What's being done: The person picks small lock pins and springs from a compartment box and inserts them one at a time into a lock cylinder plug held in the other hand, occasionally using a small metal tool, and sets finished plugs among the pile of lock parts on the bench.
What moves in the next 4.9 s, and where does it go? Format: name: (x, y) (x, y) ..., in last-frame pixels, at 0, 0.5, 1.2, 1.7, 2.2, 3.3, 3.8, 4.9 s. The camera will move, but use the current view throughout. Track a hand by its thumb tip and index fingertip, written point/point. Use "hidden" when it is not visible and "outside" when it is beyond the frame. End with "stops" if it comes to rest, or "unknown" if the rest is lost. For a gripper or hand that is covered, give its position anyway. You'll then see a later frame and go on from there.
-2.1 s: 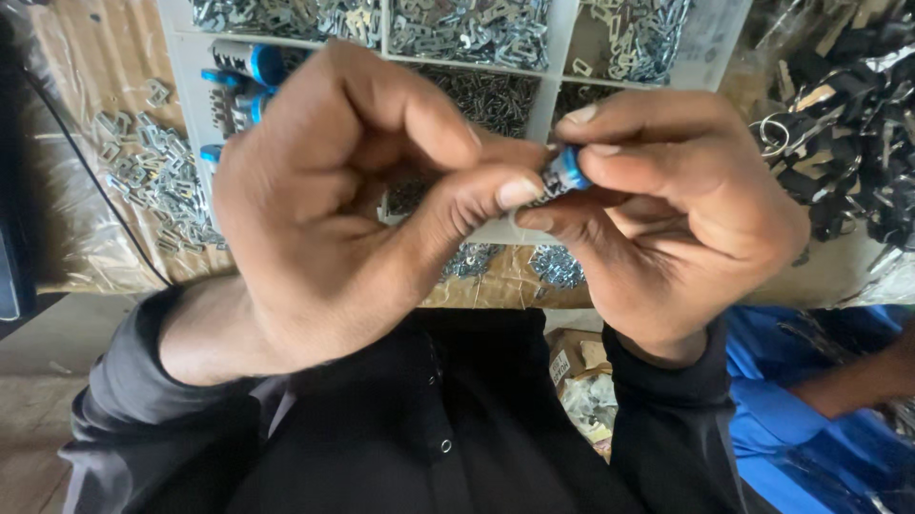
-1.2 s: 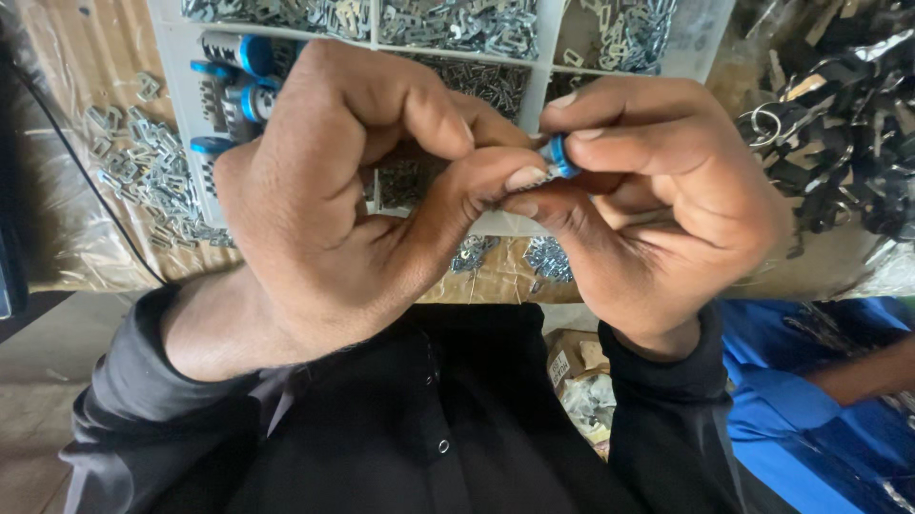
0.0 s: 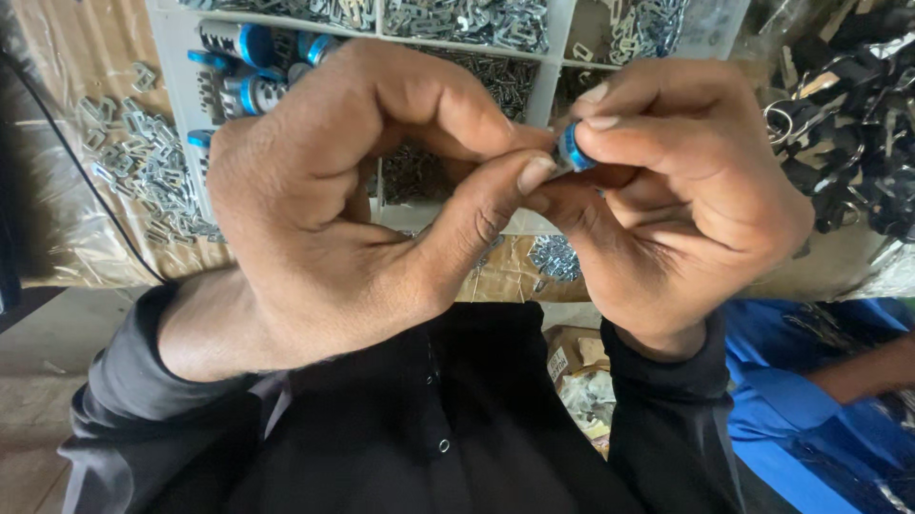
grey lock cylinder plug with blue cap: (569, 150) (569, 163) (597, 103) (593, 368) (570, 361) (669, 322) (502, 369) (518, 390)
left hand: (522, 158)/(468, 132) (509, 168)/(461, 162) (441, 142)/(484, 104) (529, 329)/(575, 275) unknown
right hand: (539, 186)/(599, 128) (534, 194)/(601, 146) (571, 143)/(667, 40) (565, 390)/(608, 355) (547, 380)/(590, 355) (639, 340)/(707, 315) (496, 395)/(517, 358) (499, 414)/(526, 379)

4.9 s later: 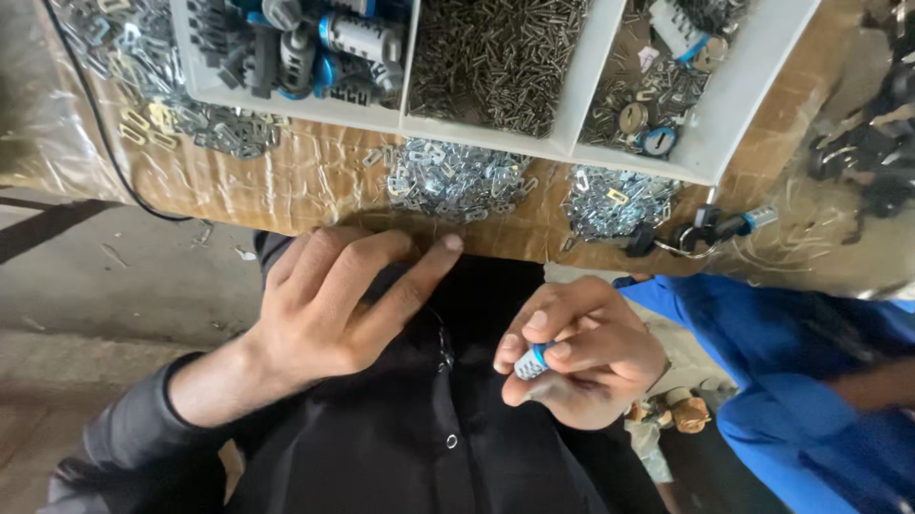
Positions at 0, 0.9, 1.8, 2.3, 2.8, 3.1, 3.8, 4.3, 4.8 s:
grey lock cylinder plug with blue cap: (533, 361) (481, 337) (492, 324) (410, 325) (514, 332) (526, 334) (489, 330) (549, 348) (508, 338)
left hand: (411, 272)/(449, 246) (365, 272)/(377, 259) (477, 319)/(485, 308) (373, 305)/(372, 263) (412, 310)/(429, 298) (519, 356)/(536, 350) (485, 325)/(493, 317) (490, 306)/(521, 289) (482, 338)/(501, 338)
right hand: (508, 386)/(545, 348) (471, 374)/(500, 333) (483, 352)/(500, 306) (401, 371)/(406, 311) (500, 362)/(531, 310) (512, 362)/(544, 315) (482, 374)/(504, 316) (534, 381)/(558, 333) (499, 368)/(527, 320)

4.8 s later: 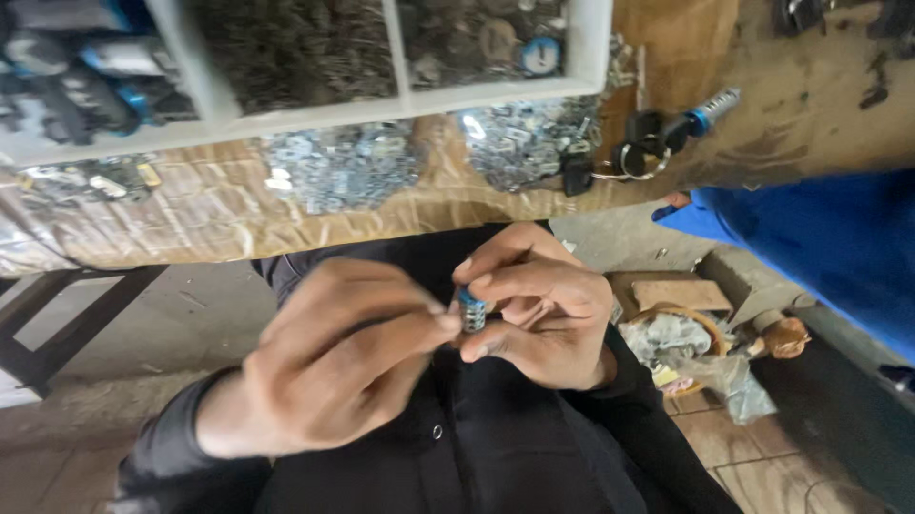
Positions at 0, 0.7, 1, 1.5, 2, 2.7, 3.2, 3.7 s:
grey lock cylinder plug with blue cap: (473, 310) (401, 339) (434, 320) (419, 265) (402, 272) (393, 311) (421, 285) (479, 312)
left hand: (429, 318)/(433, 317) (392, 360)/(396, 347) (410, 334)/(415, 334) (389, 296)/(377, 293) (364, 314)/(364, 315) (378, 350)/(383, 328) (419, 320)/(418, 265) (349, 277)/(365, 228)
right hand: (473, 342)/(486, 288) (420, 353)/(409, 310) (443, 341)/(444, 291) (432, 284)/(441, 225) (412, 281)/(413, 232) (414, 331)/(411, 280) (429, 311)/(430, 258) (469, 354)/(485, 299)

